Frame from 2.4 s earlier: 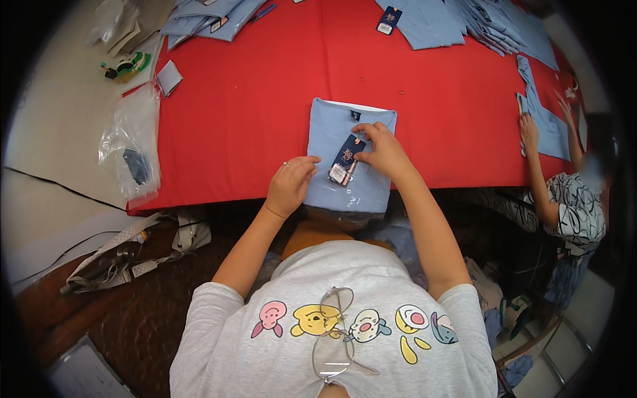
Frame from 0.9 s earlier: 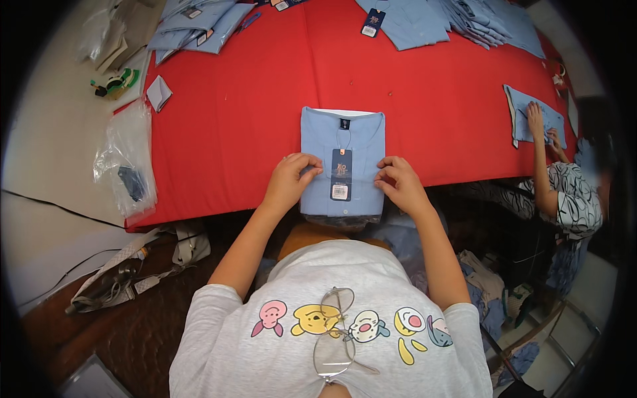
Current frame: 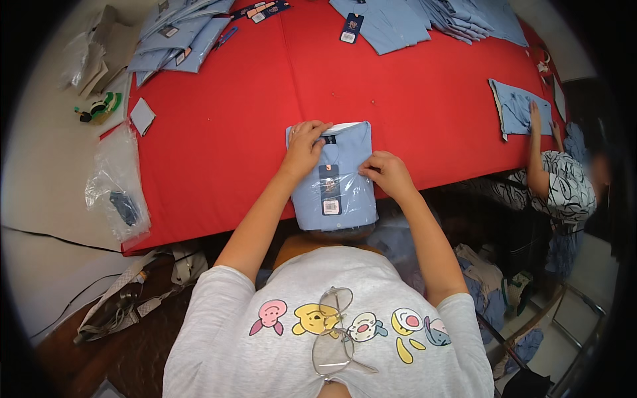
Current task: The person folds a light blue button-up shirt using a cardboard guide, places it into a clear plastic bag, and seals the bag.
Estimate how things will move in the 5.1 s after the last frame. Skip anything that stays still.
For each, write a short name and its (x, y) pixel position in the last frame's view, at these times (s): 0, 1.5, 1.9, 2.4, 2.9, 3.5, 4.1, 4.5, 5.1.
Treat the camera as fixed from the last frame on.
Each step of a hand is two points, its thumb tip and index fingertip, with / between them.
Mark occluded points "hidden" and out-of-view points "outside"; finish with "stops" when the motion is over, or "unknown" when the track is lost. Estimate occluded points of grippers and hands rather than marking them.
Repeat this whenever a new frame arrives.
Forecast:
folded light blue shirt with tag: (331, 177) (331, 176) (331, 176) (333, 191) (332, 190) (331, 192) (332, 191) (332, 186) (304, 135)
clear plastic bag: (334, 204) (332, 208) (331, 202) (335, 206) (335, 215) (333, 214) (330, 212) (329, 208) (302, 186)
left hand: (322, 141)/(329, 124) (319, 199)/(322, 194) (314, 181)/(315, 177) (308, 170)/(305, 169) (318, 211)/(313, 206) (319, 188)/(312, 186) (314, 172)/(307, 170) (309, 161)/(302, 159) (275, 112)/(275, 96)
right hand: (364, 173)/(364, 170) (335, 165)/(339, 163) (340, 144)/(340, 143) (324, 144)/(322, 144) (323, 144)/(321, 139) (322, 145)/(321, 139) (357, 215)/(358, 204) (362, 191)/(368, 177) (341, 132)/(342, 129)

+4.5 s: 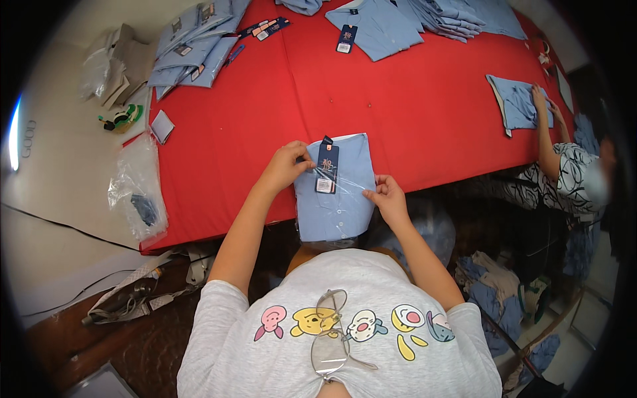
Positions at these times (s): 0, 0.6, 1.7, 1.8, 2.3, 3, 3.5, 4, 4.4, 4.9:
folded light blue shirt with tag: (334, 188) (307, 142) (323, 164) (325, 164) (328, 161) (326, 162) (323, 164) (287, 69) (306, 93) (315, 102)
clear plastic bag: (332, 209) (307, 189) (326, 193) (328, 192) (328, 187) (328, 180) (326, 167) (297, 83) (312, 105) (320, 116)
left hand: (311, 165)/(305, 163) (280, 121)/(279, 107) (291, 139)/(286, 134) (296, 138)/(292, 136) (288, 127)/(285, 127) (288, 109)/(286, 110) (286, 87)/(283, 88) (218, 130)/(213, 125) (264, 126)/(266, 123) (307, 95)/(304, 74)
right hand: (364, 192)/(371, 179) (342, 137)/(343, 134) (324, 116)/(338, 123) (316, 113)/(334, 121) (317, 119)/(325, 121) (337, 121)/(343, 118) (339, 98)/(342, 99) (331, 120)/(311, 117) (325, 145)/(320, 135) (317, 112)/(323, 90)

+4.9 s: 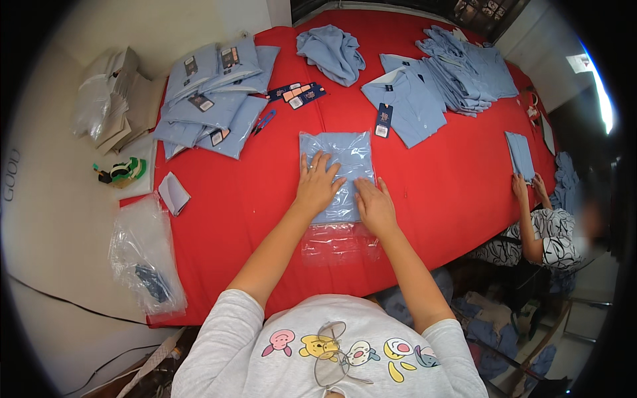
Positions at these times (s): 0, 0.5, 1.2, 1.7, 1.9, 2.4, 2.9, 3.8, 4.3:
folded light blue shirt with tag: (336, 177) (336, 191) (336, 191) (336, 191) (336, 191) (334, 192) (329, 195) (335, 189) (326, 175)
clear plastic bag: (337, 189) (339, 203) (339, 203) (334, 199) (334, 193) (334, 190) (328, 194) (336, 188) (327, 173)
left hand: (342, 181)/(340, 156) (344, 168)/(343, 145) (321, 287)/(326, 245) (330, 275)/(330, 258) (327, 258)/(325, 254) (303, 220)/(305, 224) (324, 215)/(327, 194) (337, 224)/(332, 194) (317, 209)/(321, 193)
right hand: (354, 200)/(359, 176) (329, 172)/(346, 146) (379, 281)/(373, 269) (377, 258)/(378, 253) (366, 266)/(369, 251) (370, 220)/(364, 227) (355, 224)/(359, 207) (343, 247)/(338, 218) (358, 221)/(358, 199)

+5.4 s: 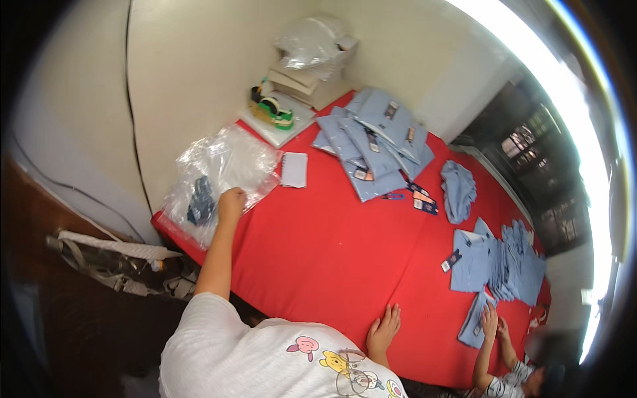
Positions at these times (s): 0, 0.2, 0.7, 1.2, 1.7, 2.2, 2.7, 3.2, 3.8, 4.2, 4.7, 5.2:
folded light blue shirt with tag: (471, 261) (471, 261) (471, 261) (471, 261) (471, 261) (460, 263) (388, 323) (387, 327) (392, 328) (383, 325) (377, 325) (383, 328)
clear plastic bag: (224, 181) (222, 176) (222, 169) (391, 312) (425, 313) (432, 272) (361, 327) outside outside outside (369, 390) (380, 393)
left hand: (246, 199)/(243, 196) (241, 197)/(239, 186) (234, 141)/(240, 134) (376, 348)/(381, 341) (387, 319)/(386, 317) (352, 313)/(351, 310) (328, 279)/(330, 281) (372, 295)/(373, 289) (392, 315)/(405, 302) (397, 340)/(413, 317) (404, 317)/(414, 309) (415, 347)/(430, 324)
right hand: (378, 321)/(390, 306) (376, 316)/(389, 303) (378, 323)/(392, 312) (401, 325)/(412, 316) (456, 304)/(451, 301) (445, 277)/(442, 277) (360, 346)/(352, 345) outside outside outside (366, 392)/(362, 386) (390, 383)/(385, 383)

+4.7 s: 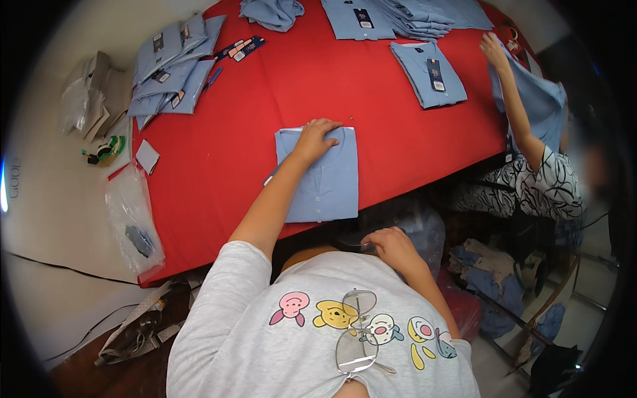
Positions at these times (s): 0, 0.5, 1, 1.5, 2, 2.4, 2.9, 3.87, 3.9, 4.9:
clear plastic bag: (356, 247) (350, 245) (347, 184) (324, 178) (311, 171) (352, 234) (371, 254) (434, 317) (435, 313) (444, 275)
left hand: (337, 142)/(340, 125) (369, 161)/(359, 124) (333, 180)/(339, 180) (282, 189)/(284, 191) (304, 165)/(308, 167) (341, 210)/(342, 208) (351, 208)/(372, 228) (441, 284)/(449, 286) (442, 285)/(449, 285) (441, 256)/(439, 247)
right hand: (376, 244)/(366, 242) (379, 220)/(376, 224) (379, 188)/(389, 162) (387, 147)/(376, 158) (301, 230)/(293, 204) (378, 239)/(419, 193) (405, 237)/(405, 231) (443, 294)/(453, 284) (445, 291)/(454, 281) (475, 263)/(475, 259)

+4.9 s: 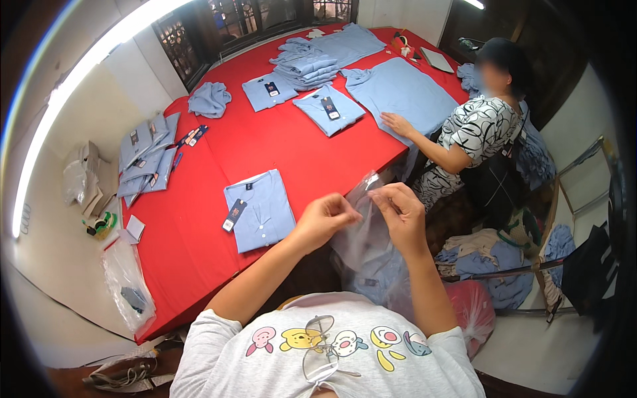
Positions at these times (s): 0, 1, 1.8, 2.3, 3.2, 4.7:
clear plastic bag: (362, 227) (308, 314) (263, 258) (256, 262) (267, 258) (286, 259)
left hand: (354, 214)/(351, 210) (307, 304)/(324, 299) (258, 270)/(278, 276) (249, 274)/(261, 282) (268, 271)/(269, 265) (272, 210)/(256, 190)
right hand: (375, 197)/(375, 194) (334, 315)/(333, 310) (277, 246)/(275, 241) (255, 246)/(249, 240) (265, 261)/(263, 255) (310, 255)/(308, 253)

